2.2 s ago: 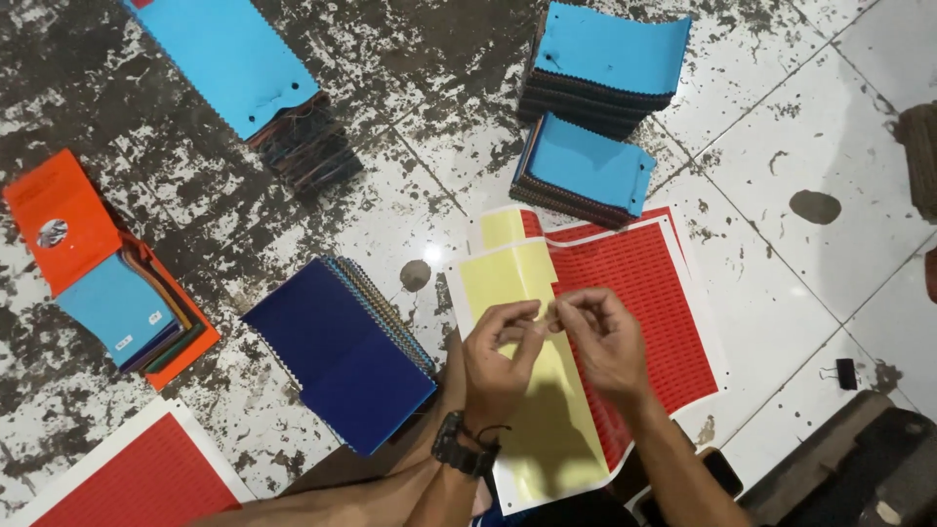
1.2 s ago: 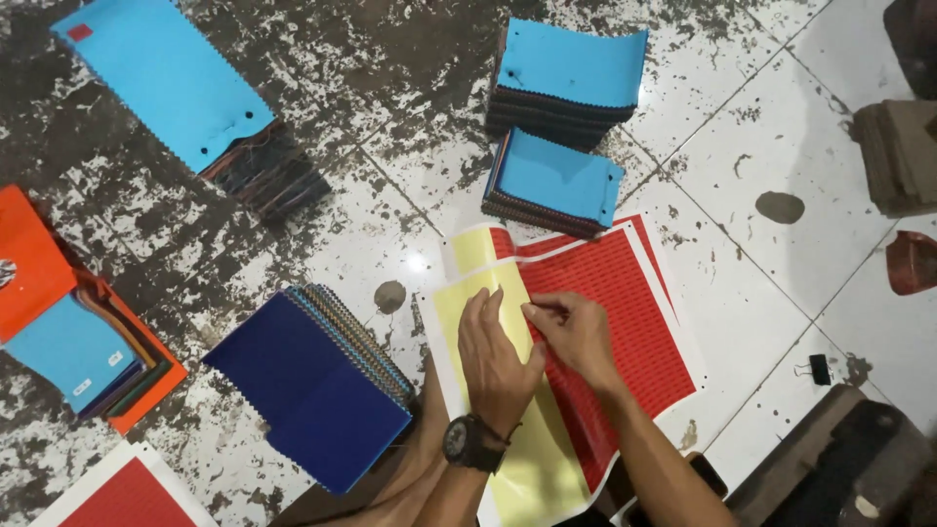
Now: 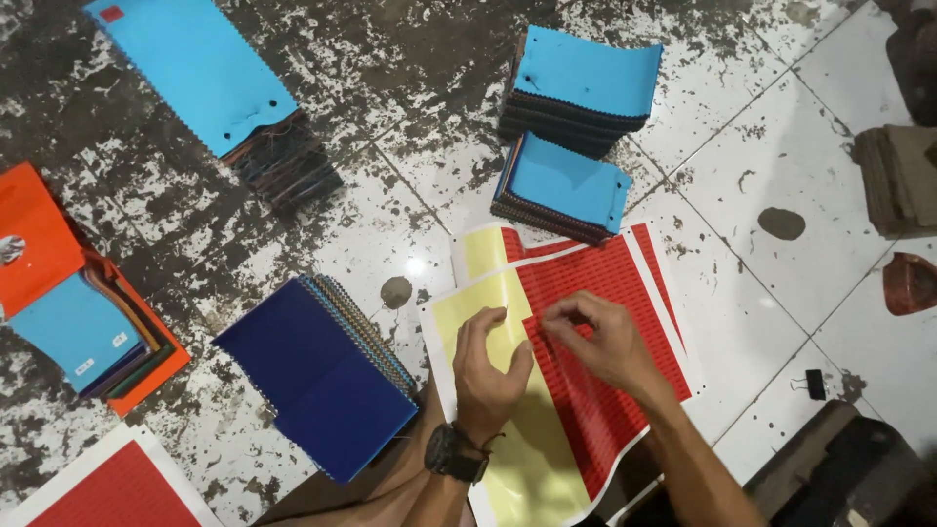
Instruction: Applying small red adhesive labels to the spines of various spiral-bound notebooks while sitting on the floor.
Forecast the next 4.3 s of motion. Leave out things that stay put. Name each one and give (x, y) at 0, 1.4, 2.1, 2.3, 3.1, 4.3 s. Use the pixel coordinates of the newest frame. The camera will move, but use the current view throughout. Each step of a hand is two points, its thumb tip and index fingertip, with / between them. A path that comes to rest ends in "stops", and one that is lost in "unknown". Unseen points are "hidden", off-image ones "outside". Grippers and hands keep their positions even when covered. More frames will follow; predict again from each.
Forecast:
small red label: hidden hidden hidden hidden (541, 330) (520, 315)
small red label: hidden hidden (513, 305) (521, 299) (515, 299) (487, 281)
left hand: (524, 342)/(504, 312) (541, 342)/(500, 297) (528, 340)/(501, 298) (536, 344)/(507, 292) (534, 345)/(494, 288) (536, 360)/(485, 284)
right hand: (549, 330)/(546, 320) (545, 326)/(550, 309) (558, 327)/(546, 316) (561, 326)/(541, 293) (548, 337)/(547, 332) (546, 368)/(538, 357)

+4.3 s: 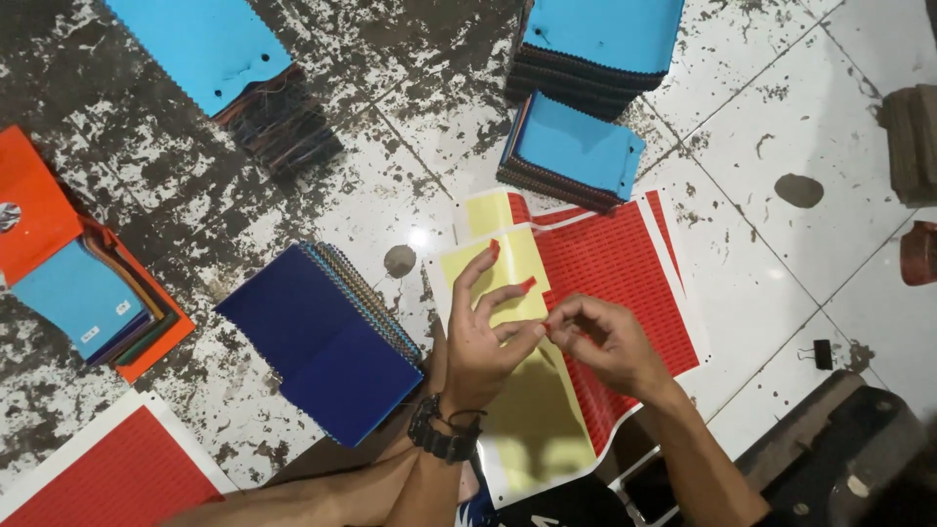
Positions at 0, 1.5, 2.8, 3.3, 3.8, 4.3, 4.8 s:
small red label: (546, 324) (243, 315) (226, 307) hidden hidden hidden hidden
small red label: hidden hidden hidden (234, 324) (240, 302) (250, 291) (240, 302)
left hand: (543, 330)/(491, 252) (239, 365)/(215, 342) (235, 351)/(208, 314) (195, 349)/(180, 307) (220, 343)/(217, 319) (228, 337)/(243, 313) (187, 356)/(159, 322)
right hand: (552, 338)/(544, 327) (256, 315)/(265, 309) (265, 276)/(267, 276) (254, 322)/(252, 311) (252, 306)/(260, 305) (267, 296)/(273, 285) (245, 286)/(262, 287)

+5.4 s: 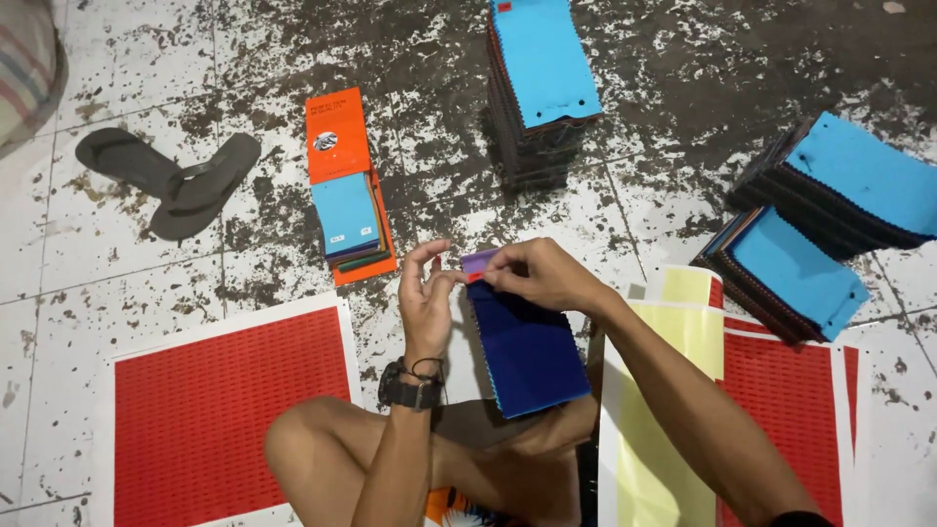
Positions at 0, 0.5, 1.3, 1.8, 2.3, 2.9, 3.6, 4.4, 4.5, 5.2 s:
left hand: (447, 277)/(444, 241) (439, 286)/(455, 267) (437, 282)/(455, 261) (431, 277)/(426, 243) (451, 272)/(446, 243) (475, 266)/(452, 243) (448, 265)/(456, 249) (462, 296)/(469, 265) (465, 303)/(471, 265) (474, 294)/(472, 270)
right hand: (488, 281)/(486, 281) (488, 270)/(486, 270) (493, 255)/(497, 253) (489, 281)/(483, 271) (488, 276)/(485, 275) (487, 270)/(487, 268) (498, 261)/(508, 266) (512, 299)/(483, 246) (496, 267)/(486, 240) (561, 378)/(542, 365)

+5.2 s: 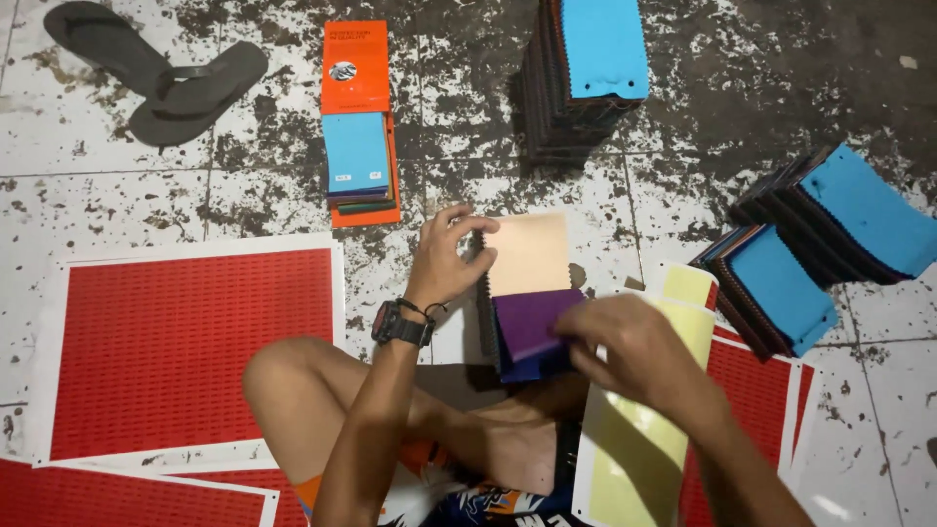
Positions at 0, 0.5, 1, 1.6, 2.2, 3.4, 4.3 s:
red label sheet with yellow backing: (685, 422) (685, 422) (685, 422) (707, 419) (706, 411) (737, 411) (718, 409)
left hand: (492, 256)/(493, 232) (485, 276)/(458, 238) (524, 312)/(492, 248) (697, 418)/(717, 361) (691, 407)/(693, 354) (716, 396)/(720, 386) (682, 403)/(699, 352)
right hand: (572, 349)/(556, 335) (588, 317)/(601, 273) (634, 329)/(633, 288) (711, 395)/(708, 376) (683, 372)/(697, 372) (738, 395)/(735, 385) (689, 380)/(698, 376)

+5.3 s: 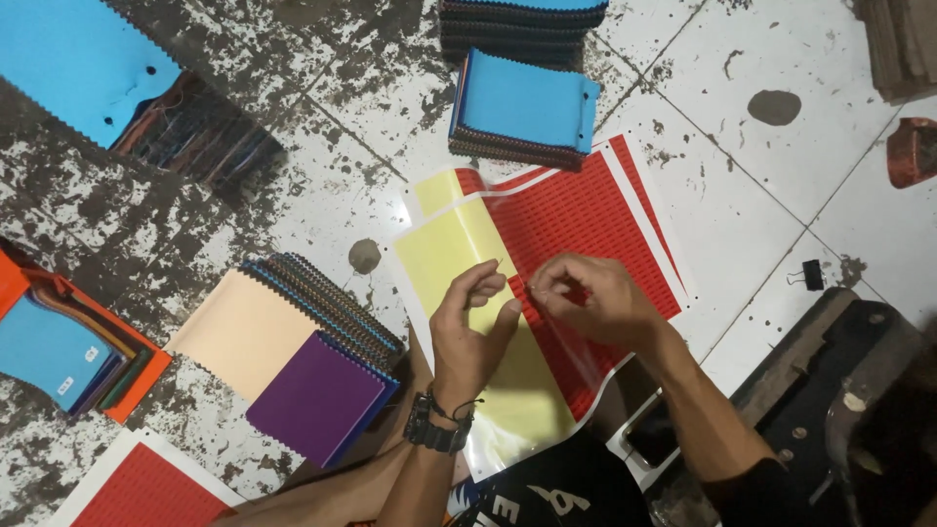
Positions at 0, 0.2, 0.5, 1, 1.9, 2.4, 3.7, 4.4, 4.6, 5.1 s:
left hand: (521, 302)/(492, 264) (521, 304)/(490, 264) (531, 315)/(499, 260) (519, 301)/(482, 266) (521, 309)/(476, 261) (517, 317)/(474, 265) (518, 314)/(478, 254) (511, 316)/(468, 263) (517, 319)/(471, 258) (509, 308)/(463, 264)
right hand: (537, 300)/(535, 291) (539, 302)/(535, 297) (539, 312)/(526, 312) (531, 317)/(521, 303) (505, 287)/(515, 277) (512, 291)/(515, 282) (512, 295)/(520, 281) (508, 295)/(511, 289) (509, 292)/(513, 284) (517, 298)/(503, 292)

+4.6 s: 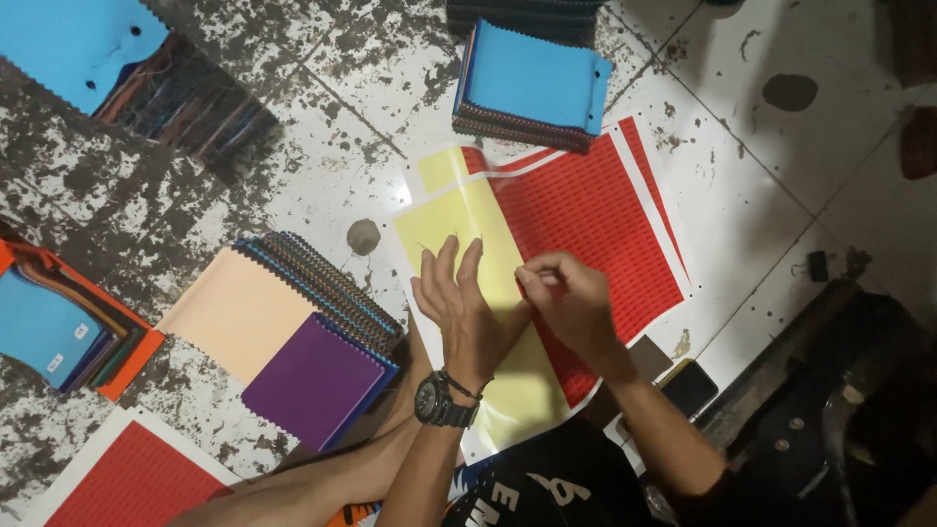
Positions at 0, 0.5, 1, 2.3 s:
small red label: hidden (490, 249) (465, 245) hidden
left hand: (524, 304)/(479, 241) (518, 293)/(472, 247) (510, 324)/(466, 261) (178, 363)/(143, 354)
right hand: (517, 277)/(521, 269) (526, 283)/(512, 276) (538, 300)/(512, 265) (183, 335)/(185, 330)

